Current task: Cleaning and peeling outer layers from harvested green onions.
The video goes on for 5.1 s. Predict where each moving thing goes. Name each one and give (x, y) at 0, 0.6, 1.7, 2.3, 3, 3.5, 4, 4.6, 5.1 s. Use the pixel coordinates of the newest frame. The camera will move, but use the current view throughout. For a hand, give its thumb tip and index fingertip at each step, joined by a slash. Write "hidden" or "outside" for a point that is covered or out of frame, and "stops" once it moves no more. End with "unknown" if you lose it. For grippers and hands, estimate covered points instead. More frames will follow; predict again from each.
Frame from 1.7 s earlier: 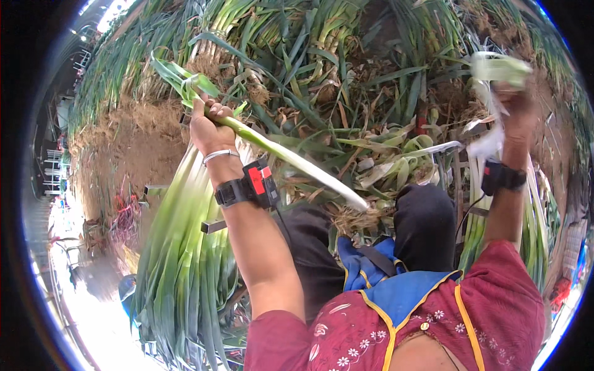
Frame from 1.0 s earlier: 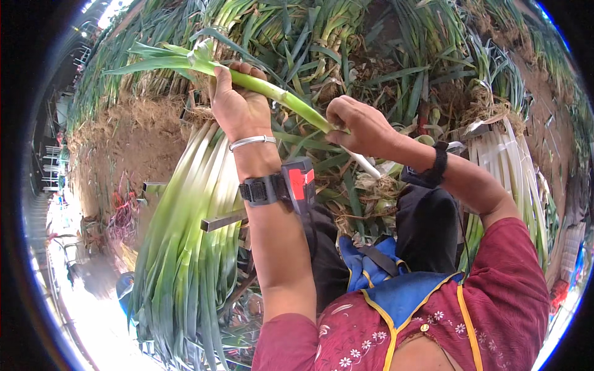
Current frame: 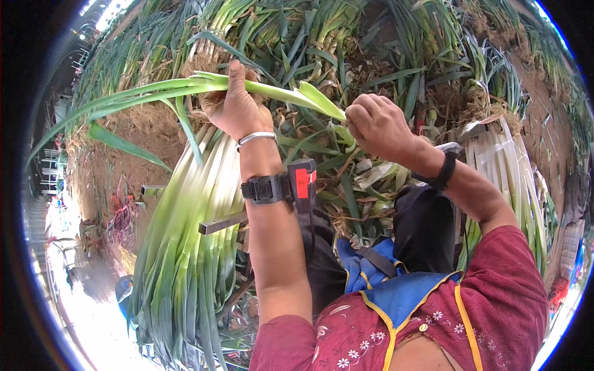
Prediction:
green onion with long white stalk: (269, 91) (263, 115) (265, 109) (259, 106) (261, 108) (262, 107) (262, 100) (243, 117) (250, 113)
light green onion sheath: (322, 100) (353, 114) hidden hidden hidden hidden hidden hidden hidden
left hand: (237, 64)/(220, 75) (214, 74)/(192, 88) (213, 65)/(194, 82) (224, 58)/(202, 84) (229, 57)/(207, 81) (229, 54)/(211, 77) (233, 53)/(218, 72) (166, 84)/(181, 94) (164, 85)/(185, 90)
right hand: (351, 123)/(353, 116) (376, 138)/(376, 131) (305, 121)/(298, 100) (287, 106)/(292, 105) (309, 107)/(309, 112) (303, 129)/(308, 122) (278, 102)/(278, 102) (349, 173)/(337, 163) (332, 131)/(337, 134)

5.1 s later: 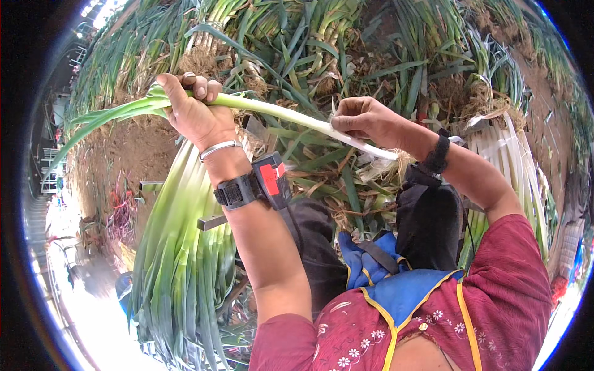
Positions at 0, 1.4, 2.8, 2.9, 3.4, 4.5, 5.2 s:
green onion with long white stalk: (249, 105) (381, 29) hidden hidden hidden hidden hidden
leafy green onion with roots: hidden hidden hidden hidden (409, 68) (381, 52) (363, 49)
long knife with red handle: hidden hidden (428, 89) (428, 89) (416, 88) (373, 84) (380, 91)
left hand: (158, 78)/(181, 82) (348, 46)/(329, 37) (339, 112)/(323, 91) (347, 139)/(337, 109) (333, 145)/(337, 119) (329, 153)/(336, 122) (336, 100)/(341, 104)
right hand: (334, 123)/(339, 126) (380, 73)/(381, 69) (418, 87)/(419, 85) (412, 105)/(418, 101) (404, 108)/(416, 104) (370, 88)/(377, 84) (400, 151)/(383, 107)

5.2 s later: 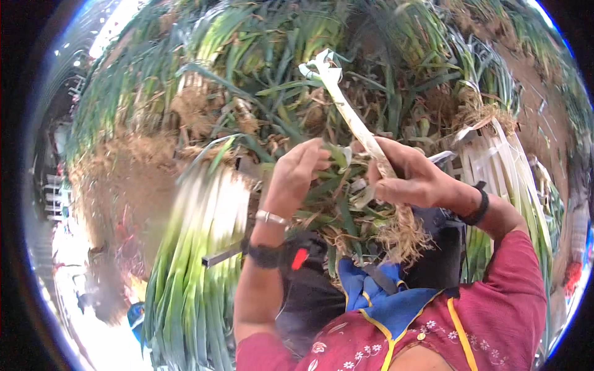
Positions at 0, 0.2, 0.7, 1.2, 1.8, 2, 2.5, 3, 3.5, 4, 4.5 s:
leafy green onion with roots: (332, 88) (306, 118) (295, 127) (295, 116) (301, 118) (286, 124) (287, 127) (295, 127) (295, 122) (306, 117) (293, 130)
long blue-green onion leaf: hidden hidden (292, 105) (293, 93) (318, 97) (349, 107) (346, 71) hidden hidden hidden hidden
left hand: (313, 143)/(321, 142) (261, 125)/(296, 116) (288, 115)/(282, 103) (285, 102)/(276, 86) (286, 99)/(282, 89) (265, 106)/(267, 95) (274, 108)/(271, 98) (274, 102)/(269, 91) (279, 107)/(271, 92) (285, 109)/(274, 91) (280, 113)/(267, 100)
right hand: (372, 191)/(357, 146) (381, 256)/(357, 196) (312, 155)/(307, 138) (297, 126)/(293, 109) (335, 134)/(331, 125) (371, 156)/(367, 147) (388, 124)/(376, 104) (319, 165)/(313, 135) (320, 151)/(321, 134) (326, 139)/(329, 128) (330, 165)/(335, 154)

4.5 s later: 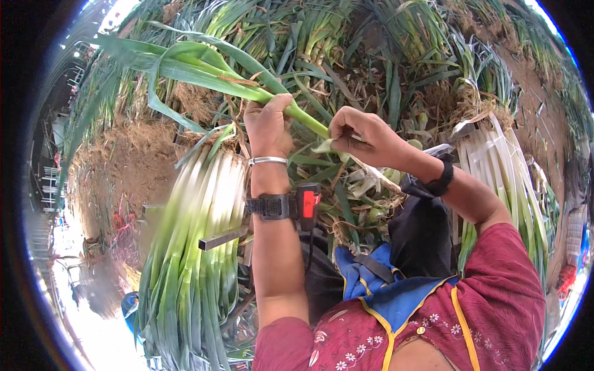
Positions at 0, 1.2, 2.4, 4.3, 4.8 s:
leafy green onion with roots: (297, 113) (264, 126) (277, 123) (585, 212) hidden
left hand: (287, 94)/(274, 82) (244, 113)/(225, 103) (251, 105)/(243, 89) (207, 121)/(213, 116) (214, 120)/(221, 118)
right hand: (334, 145)/(339, 134) (390, 149)/(394, 143) (309, 149)/(293, 135) (584, 199)/(584, 195) (567, 176)/(570, 176)

